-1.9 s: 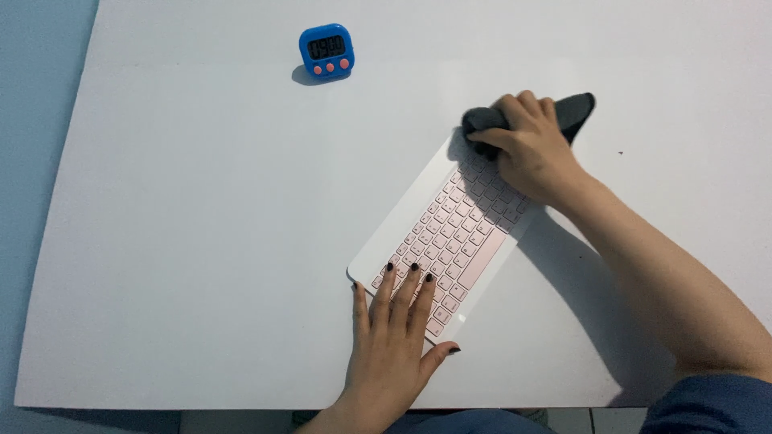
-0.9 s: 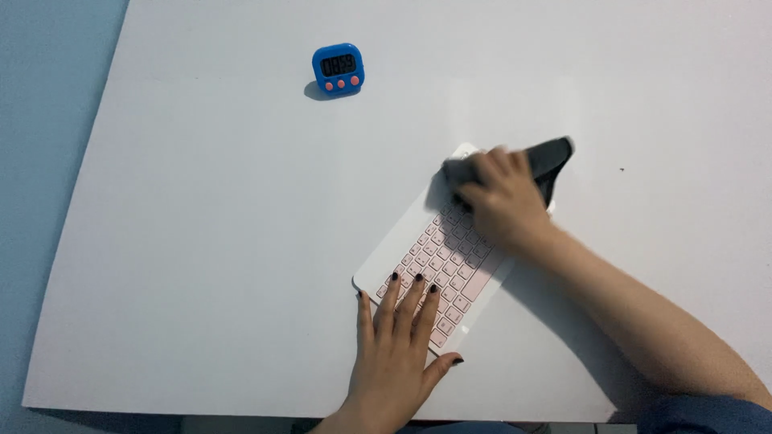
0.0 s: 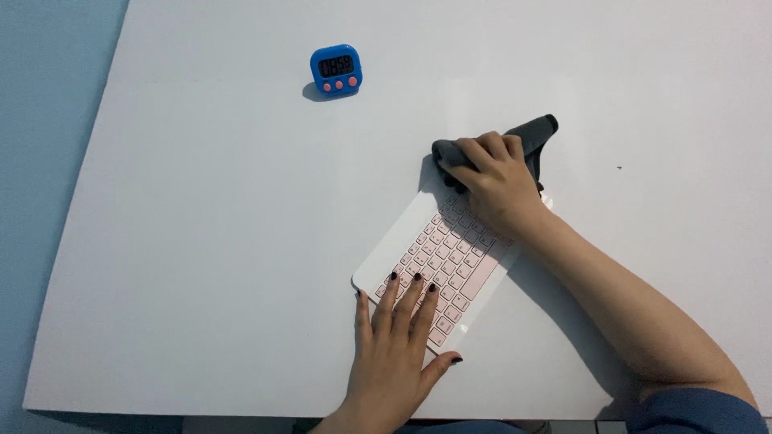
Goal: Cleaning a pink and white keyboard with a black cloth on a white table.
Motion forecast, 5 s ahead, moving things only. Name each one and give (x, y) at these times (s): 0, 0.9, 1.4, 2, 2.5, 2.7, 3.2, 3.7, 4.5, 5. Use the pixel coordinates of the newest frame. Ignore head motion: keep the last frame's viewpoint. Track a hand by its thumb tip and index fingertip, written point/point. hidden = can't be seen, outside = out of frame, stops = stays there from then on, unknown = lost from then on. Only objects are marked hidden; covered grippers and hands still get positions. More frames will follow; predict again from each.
black cleaning cloth: (499, 154) (554, 167) (565, 160) (541, 184) (526, 199) (511, 214) (510, 220) (526, 227) (508, 245) (519, 216)
left hand: (458, 359)/(431, 295) (457, 361)/(435, 296) (459, 364)/(435, 294) (428, 347)/(389, 277) (429, 352)/(384, 278) (435, 352)/(385, 276) (435, 351)/(379, 273) (433, 353)/(389, 277) (430, 348)/(395, 279) (433, 362)/(439, 337)
right hand: (460, 187)/(449, 182) (516, 189)/(517, 157) (516, 172)/(511, 153) (491, 194)/(482, 178) (468, 218)/(464, 200) (464, 237)/(455, 216) (452, 240)/(450, 227) (506, 291)/(499, 226) (474, 282)/(484, 285) (498, 241)/(482, 226)

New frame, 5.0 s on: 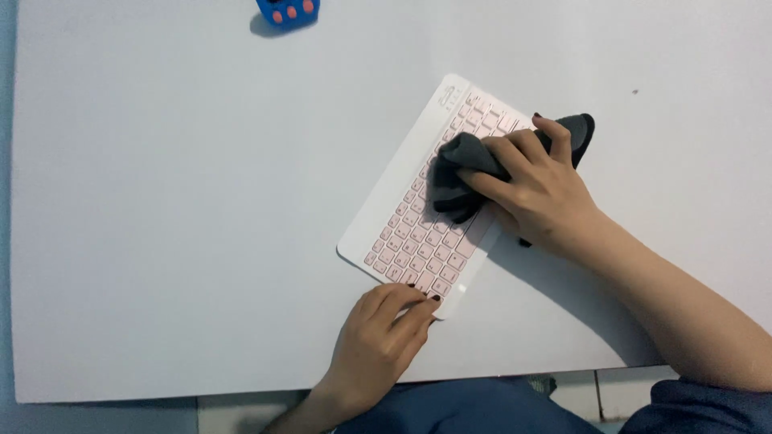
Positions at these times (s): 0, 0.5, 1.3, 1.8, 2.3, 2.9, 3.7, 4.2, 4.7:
black cleaning cloth: (510, 166) (516, 172) (503, 181) (460, 232) (462, 235) (510, 160) (513, 153) (445, 244) (486, 188)
left hand: (426, 329)/(431, 304) (428, 329)/(428, 312) (427, 323)/(425, 308) (424, 316)/(425, 302) (423, 317)/(423, 307) (423, 321)/(421, 309) (424, 319)/(421, 312) (418, 321)/(415, 308) (418, 316)/(416, 308)
right hand: (489, 197)/(471, 182) (482, 201)/(479, 194) (471, 211)/(467, 204) (445, 260)/(434, 257) (440, 255)/(441, 245) (486, 187)/(479, 156) (459, 208)/(472, 146) (438, 255)/(423, 219) (477, 207)/(458, 153)

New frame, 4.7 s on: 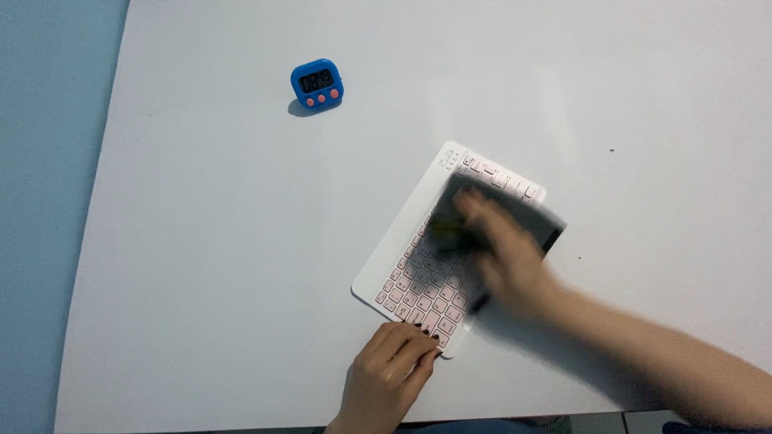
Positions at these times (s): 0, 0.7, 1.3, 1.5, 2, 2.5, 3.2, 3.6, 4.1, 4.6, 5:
black cleaning cloth: (492, 234) (454, 293) (475, 231) (483, 196) (471, 199) (459, 219) (449, 237) (447, 244) (442, 241) (461, 213) (432, 286)
left hand: (431, 358)/(429, 350) (428, 360)/(422, 351) (427, 358)/(422, 356) (425, 358)/(420, 356) (426, 361)/(421, 355) (427, 357)/(422, 352) (426, 367)/(422, 357) (363, 306)/(369, 266) (367, 311)/(373, 267) (364, 318)/(378, 264) (363, 318)/(375, 266)
right hand: (485, 252)/(465, 203) (452, 326)/(415, 268) (462, 252)/(442, 195) (461, 216)/(452, 159) (450, 222)/(438, 164) (441, 248)/(426, 187) (430, 269)/(409, 208) (427, 272)/(409, 208) (425, 275)/(404, 211) (443, 239)/(426, 177) (420, 320)/(397, 253)

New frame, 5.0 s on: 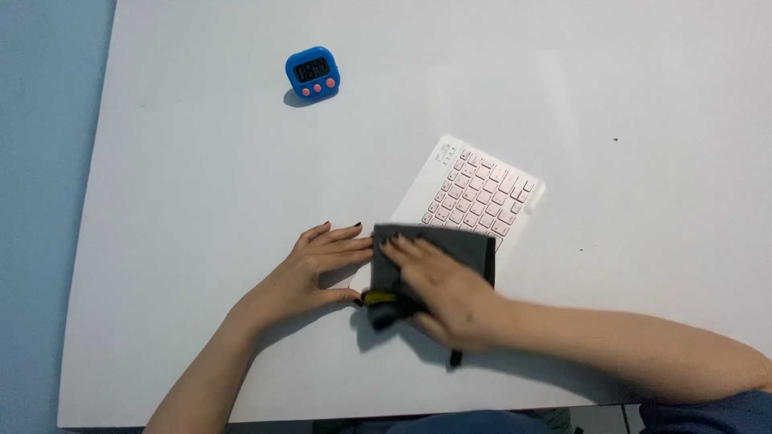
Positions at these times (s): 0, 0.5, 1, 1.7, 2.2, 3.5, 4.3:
black cleaning cloth: (432, 276) (439, 326) (465, 311) (467, 292) (450, 327) (487, 225) (451, 290)
right hand: (420, 310)/(396, 243) (436, 362)/(407, 303) (459, 376)/(422, 312) (460, 325)/(421, 267) (466, 376)/(432, 345) (469, 250)/(459, 182) (457, 332)/(431, 300)

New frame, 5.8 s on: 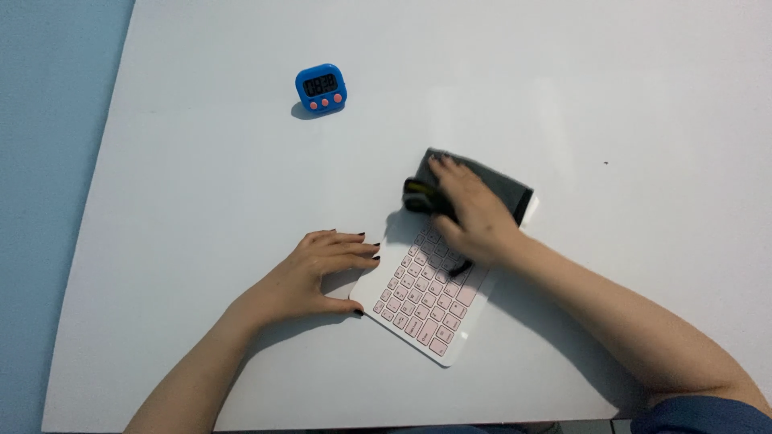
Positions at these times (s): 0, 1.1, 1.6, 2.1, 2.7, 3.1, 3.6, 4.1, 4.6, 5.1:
black cleaning cloth: (468, 201) (444, 238) (470, 205) (454, 224) (471, 204) (449, 230) (468, 203) (460, 243) (440, 245) (456, 232)
right hand: (436, 229)/(430, 169) (429, 256)/(409, 195) (443, 227)/(431, 173) (430, 245)/(417, 185) (442, 235)/(429, 174) (434, 253)/(413, 194) (440, 232)/(427, 175) (435, 271)/(431, 228) (422, 273)/(412, 229) (430, 259)/(426, 221)

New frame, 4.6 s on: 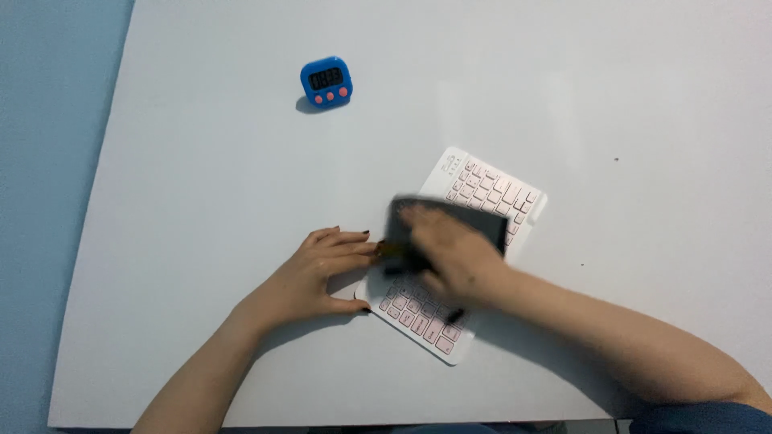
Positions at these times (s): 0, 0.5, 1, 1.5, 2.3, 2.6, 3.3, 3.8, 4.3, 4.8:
black cleaning cloth: (444, 246) (460, 233) (436, 243) (463, 235) (439, 243) (443, 240) (462, 222) (442, 241) (474, 209) (454, 213)
right hand: (425, 274)/(415, 230) (433, 260)/(430, 221) (421, 266)/(410, 217) (428, 256)/(434, 231) (424, 262)/(421, 235) (428, 255)/(426, 228) (430, 250)/(431, 215) (426, 257)/(422, 230) (436, 234)/(442, 203) (435, 233)/(434, 206)

